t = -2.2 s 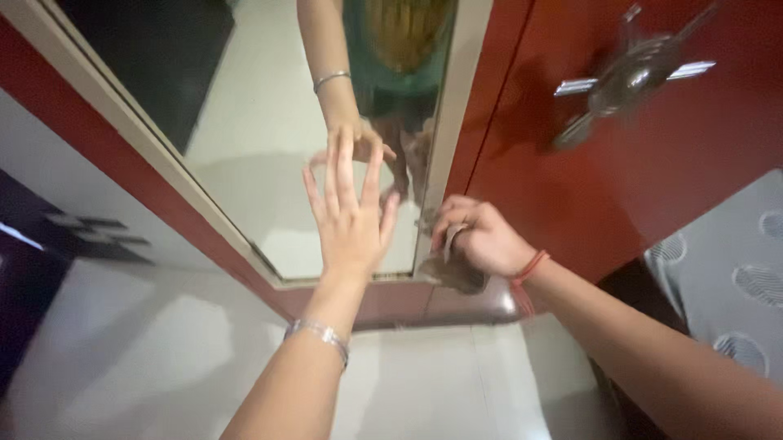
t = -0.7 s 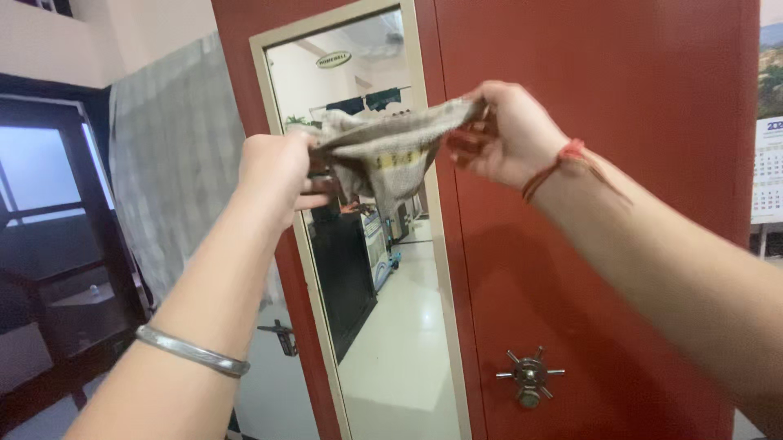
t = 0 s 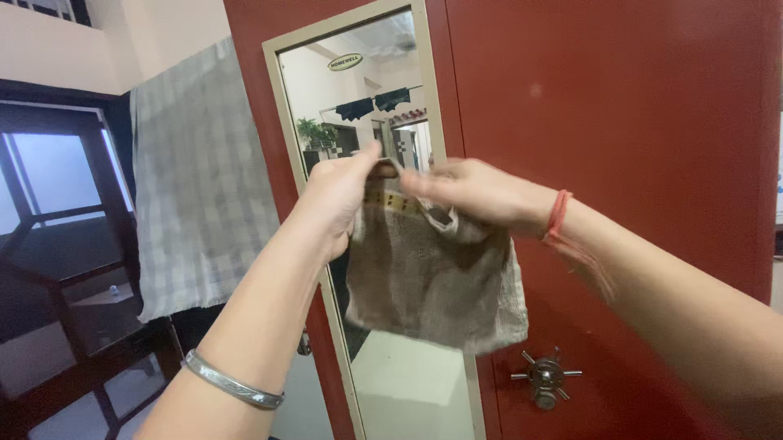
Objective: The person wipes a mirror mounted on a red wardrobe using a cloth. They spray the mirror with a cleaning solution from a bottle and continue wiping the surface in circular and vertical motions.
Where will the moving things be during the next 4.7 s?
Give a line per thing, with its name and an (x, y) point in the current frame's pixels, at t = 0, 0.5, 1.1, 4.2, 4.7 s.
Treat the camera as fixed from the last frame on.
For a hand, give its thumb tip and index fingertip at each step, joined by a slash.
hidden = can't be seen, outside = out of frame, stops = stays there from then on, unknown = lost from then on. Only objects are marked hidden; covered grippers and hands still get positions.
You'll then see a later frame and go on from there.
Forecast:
grey cleaning cloth: (431, 271) (431, 304) (431, 240) outside outside
left hand: (372, 147)/(388, 173) (361, 221)/(373, 202) (398, 223)/(396, 237) outside outside
right hand: (416, 178)/(428, 205) (440, 223)/(417, 244) (462, 153)/(455, 167) (453, 353)/(434, 348) (462, 350)/(440, 343)

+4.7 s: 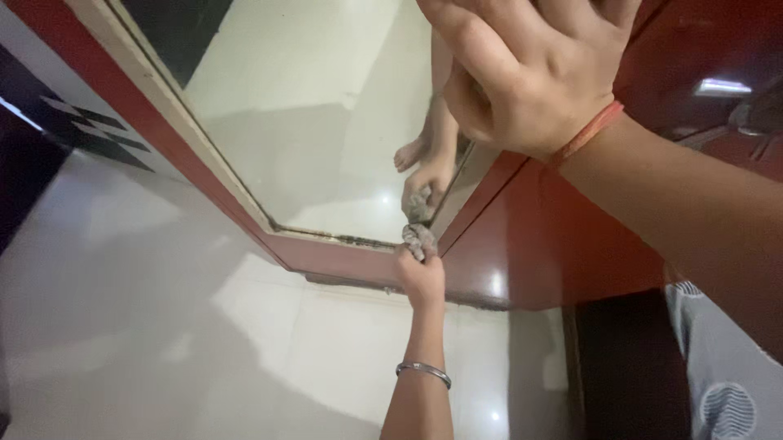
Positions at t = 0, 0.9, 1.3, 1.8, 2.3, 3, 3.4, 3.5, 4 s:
grey cleaning cloth: (420, 241) (434, 199) (403, 232) (347, 266) (403, 269) (182, 201) hidden hidden hidden
left hand: (427, 242)/(422, 246) (444, 202)/(424, 197) (401, 221)/(381, 224) (338, 254)/(334, 264) (389, 256)/(387, 257) (146, 113)/(149, 109) unknown
right hand: (511, 25)/outside (460, 71)/(421, 35) (467, 60)/(418, 26) (448, 78)/(403, 42) (444, 81)/(406, 39) (369, 84)/outside unknown

